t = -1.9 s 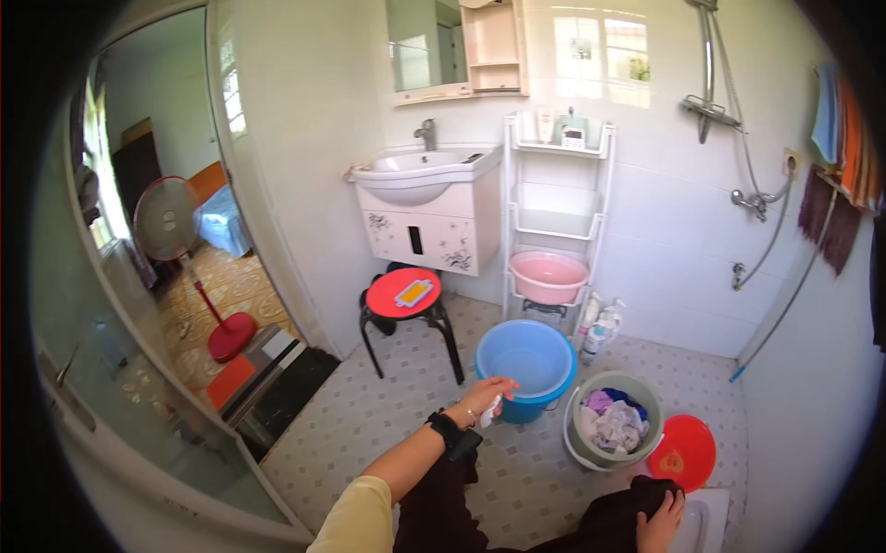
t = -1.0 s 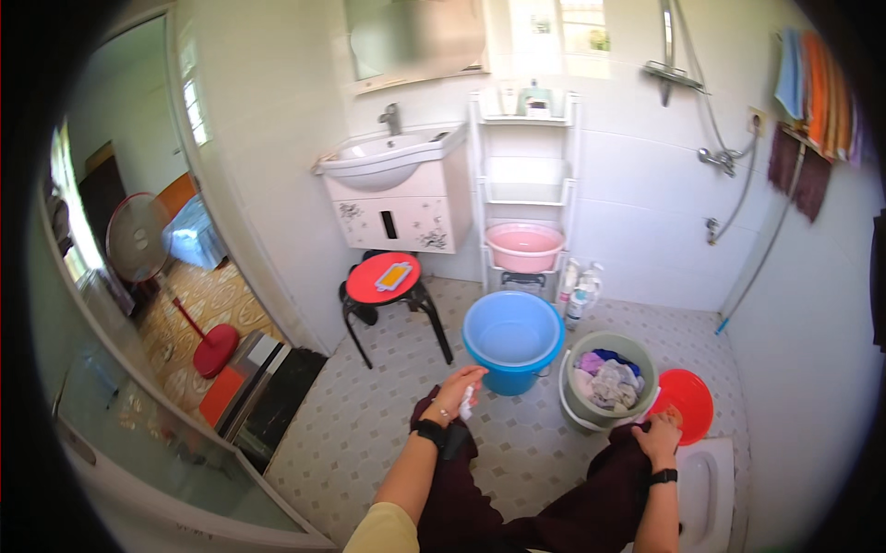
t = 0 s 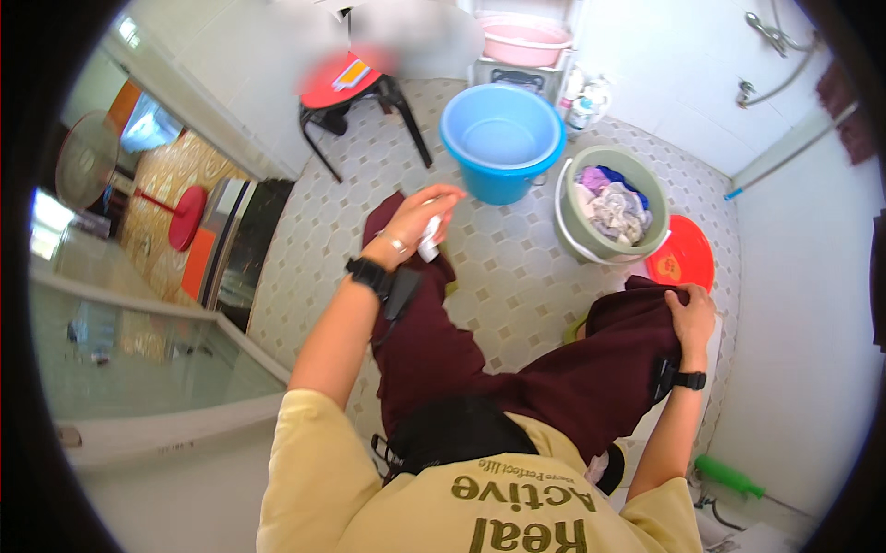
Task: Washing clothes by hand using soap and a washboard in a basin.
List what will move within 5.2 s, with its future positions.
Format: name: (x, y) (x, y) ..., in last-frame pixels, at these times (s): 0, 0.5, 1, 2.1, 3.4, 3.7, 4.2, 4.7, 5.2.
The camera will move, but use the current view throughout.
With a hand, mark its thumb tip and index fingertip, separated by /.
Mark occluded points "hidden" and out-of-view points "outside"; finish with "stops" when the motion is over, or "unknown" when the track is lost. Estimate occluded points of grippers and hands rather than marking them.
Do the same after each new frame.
white paper tissue: (429, 239) (348, 212) hidden (393, 251) (538, 212) (543, 257) (566, 289) (562, 285) (536, 204)
left hand: (454, 198)/(462, 199) (370, 216)/(356, 212) (384, 265)/(371, 267) (402, 200)/(405, 215) (541, 204)/(549, 194) (554, 259)/(562, 250) (591, 286)/(593, 281) (585, 284)/(589, 280) (531, 177)/(552, 190)
right hand: (673, 295)/(684, 290) (703, 347)/(708, 351) (703, 334)/(707, 343) (607, 339)/(613, 321) (611, 186)/(608, 190) (601, 187)/(595, 190) (583, 176)/(574, 183) (579, 176)/(564, 188) (596, 187)/(584, 191)

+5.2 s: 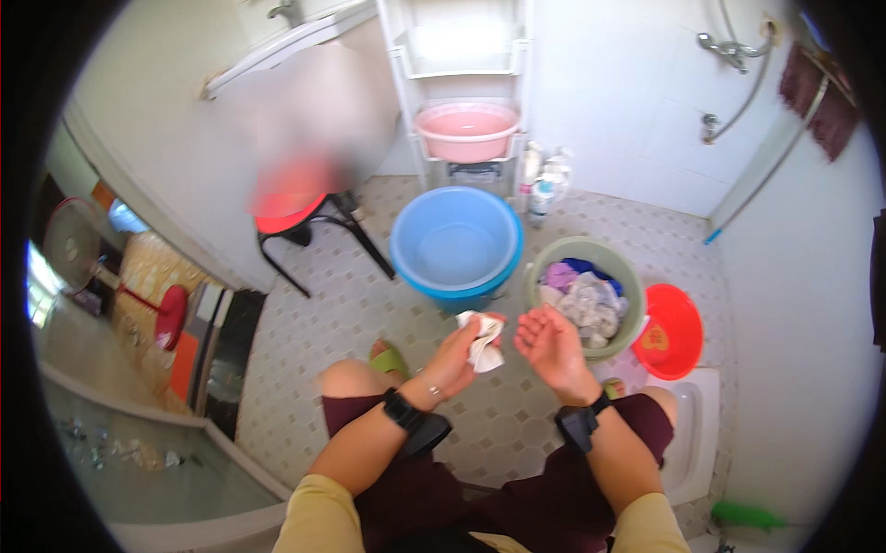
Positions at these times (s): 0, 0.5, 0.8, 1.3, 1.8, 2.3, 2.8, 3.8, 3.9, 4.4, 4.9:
white paper tissue: (483, 341) (479, 305) (484, 333) (512, 376) (506, 410) (497, 448) (400, 347) (402, 376) (404, 376) (401, 373) (389, 374)
green bucket of clothes: (586, 297) (586, 297) (586, 297) (586, 297) (586, 297) (586, 297) (586, 297) (545, 352) (543, 357) (492, 395) (493, 396)
left hand: (474, 313)/(499, 322) (463, 268)/(501, 273) (477, 313)/(489, 306) (493, 364)/(488, 346) outside (448, 399)/(450, 384) (409, 316)/(404, 311) (441, 338)/(444, 337) (440, 336)/(443, 335) (439, 332)/(442, 329) (423, 334)/(425, 332)
right hand: (549, 306)/(535, 315) (527, 326)/(520, 330) (504, 335)/(498, 330) (538, 369)/(528, 365) outside (562, 452)/(519, 433) (576, 323)/(579, 336) (551, 415)/(573, 413) (548, 418)/(571, 415) (532, 440)/(553, 430) (627, 353)/(628, 354)

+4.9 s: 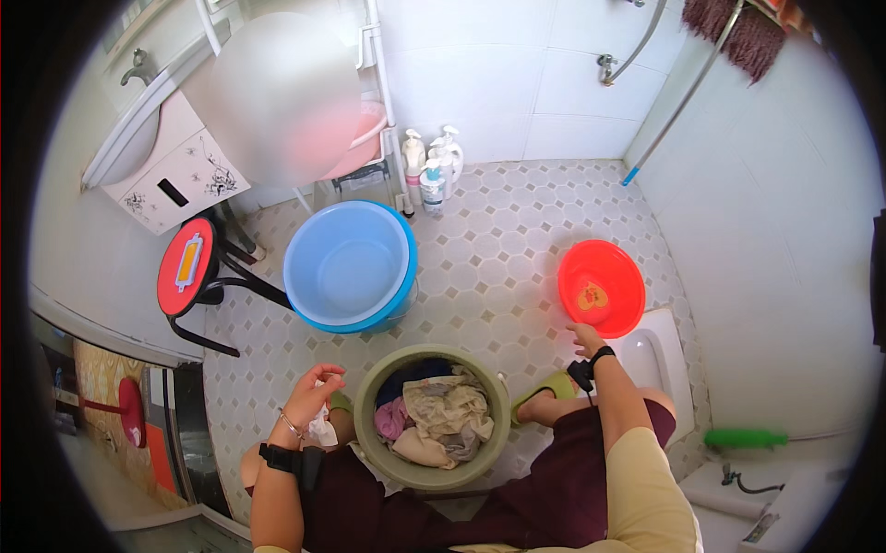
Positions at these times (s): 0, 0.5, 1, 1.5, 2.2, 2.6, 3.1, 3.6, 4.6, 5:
white paper tissue: (321, 429) (325, 434) (328, 443) (339, 430) (340, 437) (328, 449) (330, 443) (327, 449) (368, 482) (366, 464)
green bucket of clothes: (432, 418) (432, 418) (432, 418) (432, 418) (432, 418) (432, 418) (432, 418) (432, 418) (437, 417) (430, 397)
blue bucket with nested light blue basin: (350, 265) (350, 265) (352, 268) (450, 280) (496, 260) (510, 191) (511, 167) stops
red plastic basin: (601, 288) (601, 288) (601, 288) (601, 288) (601, 288) (601, 288) (601, 288) (578, 284) (505, 279) (505, 279)
left hand: (338, 380)/(341, 374) (345, 385)/(344, 376) (350, 396)/(351, 386) (368, 387)/(367, 374) (367, 394)/(366, 381) (355, 407)/(352, 394) (358, 405)/(355, 391) (358, 409)/(354, 394) (386, 452)/(379, 445) (380, 436)/(372, 429)
right hand: (564, 325)/(566, 323) (449, 303)/(444, 307) (402, 290)/(401, 295) (520, 290)/(512, 295) (511, 316)/(503, 316) (529, 230)/(523, 227) (552, 332)/(555, 339) (571, 322)/(567, 324) (492, 444)/(505, 432) (485, 426)/(500, 409)

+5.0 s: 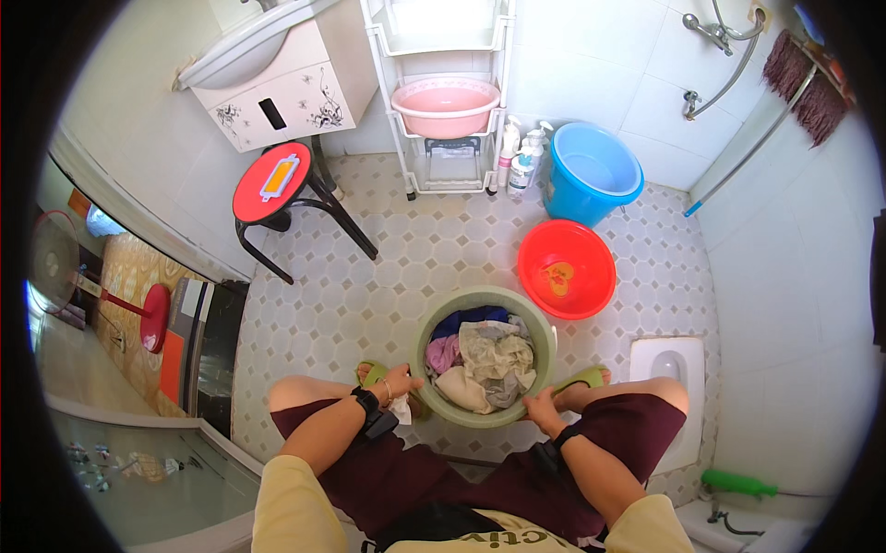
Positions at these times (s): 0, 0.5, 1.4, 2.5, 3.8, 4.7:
white paper tissue: (400, 408) (403, 363) (355, 363) (48, 251) hidden hidden
green bucket of clothes: (483, 357) (489, 315) (478, 317) stops
left hand: (423, 383)/(416, 377) (418, 321)/(402, 313) (397, 295)/(397, 300) (55, 210)/(59, 217) unknown
right hand: (523, 398)/(539, 387) (540, 334)/(566, 320) (527, 360)/(517, 349) (224, 264)/(236, 274) (88, 272)/(97, 283) (127, 350)/(131, 364)

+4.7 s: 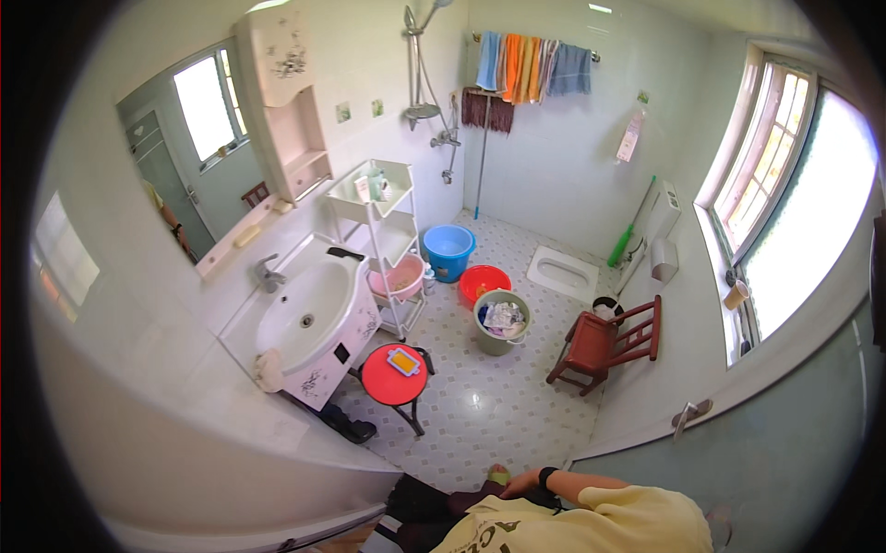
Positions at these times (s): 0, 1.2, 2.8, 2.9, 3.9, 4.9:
left hand: (378, 547)/(376, 541) (518, 357)/(517, 363) (533, 356)/(525, 362) (532, 355)/(523, 361) (569, 353)/(568, 360) (561, 335)/(560, 339)
right hand: (498, 500)/(506, 507) (602, 326)/(602, 332) (554, 305)/(547, 303) (552, 301)/(546, 298) (592, 298)/(590, 296) (590, 302)/(590, 299)

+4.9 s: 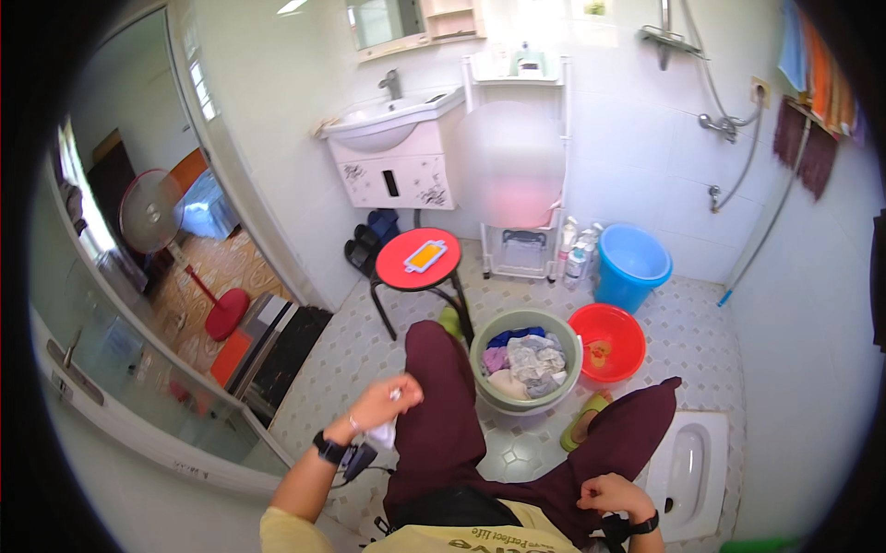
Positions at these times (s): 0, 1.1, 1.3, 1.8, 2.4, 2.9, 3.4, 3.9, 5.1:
white paper tissue: (383, 430) (529, 362) (587, 332) (600, 391) (613, 492) (592, 458) (667, 458) (714, 453) hidden
left hand: (421, 394)/(420, 397) (523, 343)/(538, 356) (513, 345)/(521, 345) (425, 367)/(414, 346) (405, 417)/(394, 414) (475, 396)/(474, 391) (434, 355)/(428, 333) (427, 356)/(421, 341) (524, 303)/(534, 312)
right hand: (582, 504)/(593, 505) (526, 362)/(533, 354) (576, 339)/(584, 329) (744, 430)/(717, 441) (651, 474)/(643, 461) (611, 463)/(611, 454) (662, 519)/(667, 480) (711, 467)/(714, 462) (553, 337)/(549, 339)

